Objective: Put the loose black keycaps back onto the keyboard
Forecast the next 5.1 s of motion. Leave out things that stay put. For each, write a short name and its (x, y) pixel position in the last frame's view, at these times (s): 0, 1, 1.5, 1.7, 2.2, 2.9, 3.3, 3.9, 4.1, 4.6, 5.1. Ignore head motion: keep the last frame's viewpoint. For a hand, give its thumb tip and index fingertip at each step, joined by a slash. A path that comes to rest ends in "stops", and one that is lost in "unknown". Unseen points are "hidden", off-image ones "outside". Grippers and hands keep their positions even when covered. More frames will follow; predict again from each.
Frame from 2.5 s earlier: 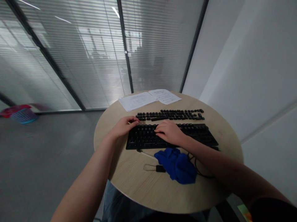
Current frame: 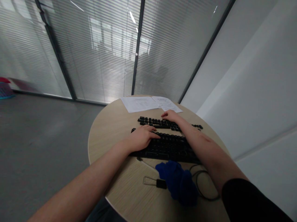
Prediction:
black keycap: (163, 117) (161, 136) (160, 136) (161, 136) (161, 137) (163, 137) (162, 138) (162, 138) (162, 139) (162, 138) hidden
right hand: (163, 119)/(161, 117) (163, 141)/(160, 135) (162, 142)/(159, 133) (162, 142)/(159, 133) (162, 142)/(160, 131) (165, 142)/(162, 138) (162, 143)/(161, 140) (162, 143)/(161, 140) (162, 143)/(161, 140) (166, 142)/(162, 136) (176, 136)/(170, 130)

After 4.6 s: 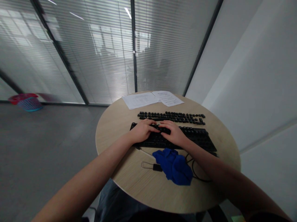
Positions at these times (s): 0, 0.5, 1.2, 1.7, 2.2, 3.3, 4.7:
black keycap: (167, 113) (167, 113) (167, 110) (165, 106) (162, 127) (164, 130) (164, 131)
left hand: (150, 130)/(160, 132) (151, 130)/(159, 134) (152, 132)/(159, 133) (146, 124)/(153, 123) (141, 120)/(146, 118) (140, 119)/(143, 119) (140, 118)/(143, 118)
right hand: (163, 132)/(159, 128) (172, 126)/(166, 121) (168, 111)/(167, 110) (165, 107)/(164, 106) (164, 131)/(161, 128) (163, 134)/(162, 132) (163, 134)/(164, 135)

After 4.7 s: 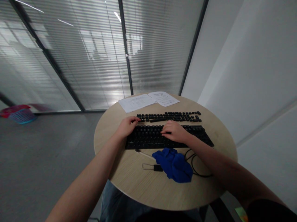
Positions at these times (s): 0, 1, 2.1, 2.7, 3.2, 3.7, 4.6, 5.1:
black keycap: (166, 113) (166, 113) (167, 110) (164, 108) (164, 129) (163, 130) (165, 131) hidden
left hand: (137, 121)/(140, 121) (139, 123)/(142, 123) (156, 138)/(161, 134) (147, 128)/(153, 125) (139, 119)/(142, 118) (137, 118)/(139, 118) stops
right hand: (162, 135)/(162, 135) (162, 135)/(163, 136) (168, 111)/(167, 111) (165, 110)/(164, 109) (166, 131)/(164, 131) (166, 133)/(163, 133) (169, 133)/(164, 134) (169, 127)/(164, 129)

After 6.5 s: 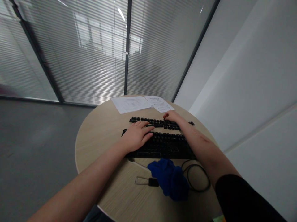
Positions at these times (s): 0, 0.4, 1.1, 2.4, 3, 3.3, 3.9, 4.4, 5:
black keycap: (165, 118) (167, 120) (166, 140) (164, 139) hidden hidden hidden hidden hidden
black keycap: hidden hidden (168, 120) (168, 120) (168, 120) (168, 120) (167, 119) (169, 120) (170, 138)
left hand: (153, 134)/(155, 128) (143, 124)/(146, 123) (129, 115)/(132, 117) (129, 115)/(132, 118) (132, 117)/(133, 119) (133, 118)/(132, 123) (134, 118)/(132, 124) (134, 119)/(133, 125) (133, 119)/(131, 123)
right hand: (165, 120)/(163, 118) (166, 122)/(165, 120) (167, 142)/(164, 141) (166, 142)/(164, 142) (173, 128)/(171, 128) (174, 122)/(173, 122) (168, 120)/(166, 119) (170, 121)/(168, 119) (171, 141)/(168, 140)

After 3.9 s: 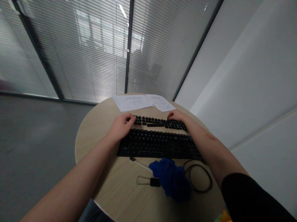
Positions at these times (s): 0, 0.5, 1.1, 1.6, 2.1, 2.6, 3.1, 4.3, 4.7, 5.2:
black keycap: (168, 118) (171, 119) (171, 138) (171, 139) (171, 138) (171, 139) (172, 139) (172, 139) hidden hidden
left hand: (136, 117)/(133, 123) (136, 118)/(134, 123) (134, 118)/(132, 121) (135, 118)/(132, 121) (134, 118)/(132, 121) (135, 118)/(132, 122) (136, 119)/(133, 122) (136, 118)/(133, 122) (147, 136)/(147, 132) (146, 136)/(147, 131)
right hand: (169, 119)/(168, 118) (172, 120)/(170, 119) (172, 140)/(170, 139) (171, 141)/(169, 141) (171, 142)/(170, 142) (172, 143)/(169, 142) (173, 143)/(169, 142) (172, 140)/(170, 142) (175, 124)/(173, 125) (173, 118)/(171, 117)

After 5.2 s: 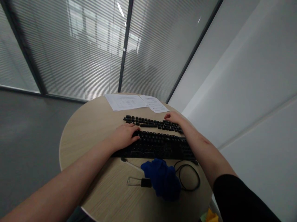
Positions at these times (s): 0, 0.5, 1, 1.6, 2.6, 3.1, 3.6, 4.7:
black keycap: (164, 120) (164, 119) (168, 135) (165, 139) (166, 141) (167, 140) (166, 139) hidden
right hand: (166, 120)/(165, 119) (164, 119)/(162, 118) (169, 138)/(166, 136) (166, 142)/(162, 139) (165, 143)/(165, 143) (166, 142)/(165, 143) (168, 140)/(165, 139) (168, 122)/(167, 120)

